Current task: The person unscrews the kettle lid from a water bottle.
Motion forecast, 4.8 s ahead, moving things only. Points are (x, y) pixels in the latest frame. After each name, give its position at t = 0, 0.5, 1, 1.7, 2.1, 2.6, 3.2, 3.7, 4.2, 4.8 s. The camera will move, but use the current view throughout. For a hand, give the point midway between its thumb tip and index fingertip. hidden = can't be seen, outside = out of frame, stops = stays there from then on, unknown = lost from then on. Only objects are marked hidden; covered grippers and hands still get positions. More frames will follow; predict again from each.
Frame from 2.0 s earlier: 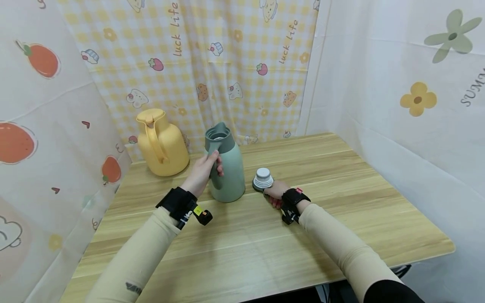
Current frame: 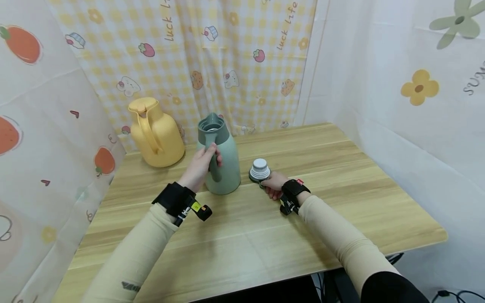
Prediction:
left hand: (214, 149) (193, 160) (192, 185) (199, 188) (202, 190) (203, 176) (211, 153) (218, 147) (216, 150) (213, 150)
right hand: (263, 189) (265, 188) (273, 180) stops

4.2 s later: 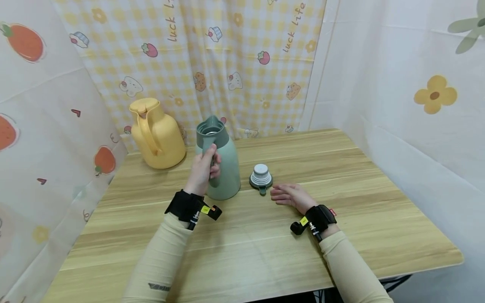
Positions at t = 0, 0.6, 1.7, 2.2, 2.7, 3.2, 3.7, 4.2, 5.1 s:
green thermos kettle: (219, 160) (218, 158) (219, 153) (218, 149) (219, 144) (218, 138) (220, 131) stops
left hand: (214, 154) (211, 154) (213, 147) (213, 142) (214, 137) (213, 130) (214, 122) (214, 119) (212, 142)

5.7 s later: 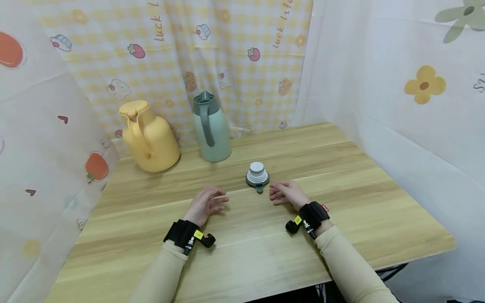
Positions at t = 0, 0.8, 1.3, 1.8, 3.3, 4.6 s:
white and green kettle lid: (257, 175) (255, 175) (253, 170) (250, 162) (246, 145) (246, 145)
right hand: (269, 186) (255, 176) (251, 171) (249, 163) (245, 146) (262, 167)

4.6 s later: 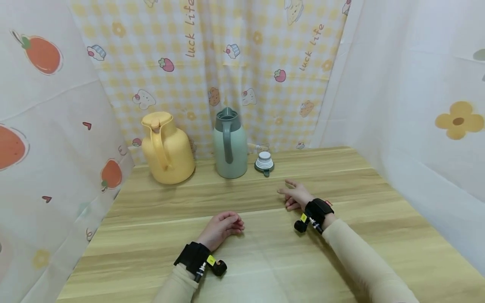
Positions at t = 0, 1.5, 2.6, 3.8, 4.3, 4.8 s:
yellow thermos kettle: (168, 151) (168, 151) (172, 150) (175, 151) (178, 156) (183, 167)
yellow kettle lid: (157, 119) (157, 119) (157, 119) (161, 119) (163, 123) (169, 133)
left hand: (236, 220) (233, 223) (162, 159) (163, 153) (164, 162) (164, 178)
right hand: (280, 186) (266, 206) (270, 206) (273, 204) (274, 202) (277, 200)

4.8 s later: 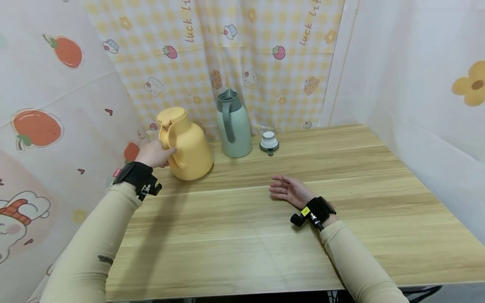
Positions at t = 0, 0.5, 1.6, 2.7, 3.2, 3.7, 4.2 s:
yellow thermos kettle: (186, 146) (193, 159) (228, 174) (246, 171) stops
yellow kettle lid: (171, 115) (181, 125) (221, 135) (246, 131) stops
left hand: (168, 154) (171, 172) (208, 183) (230, 174) stops
right hand: (275, 177) (278, 177) (290, 180) (264, 121) (240, 130) (231, 134) (233, 136)

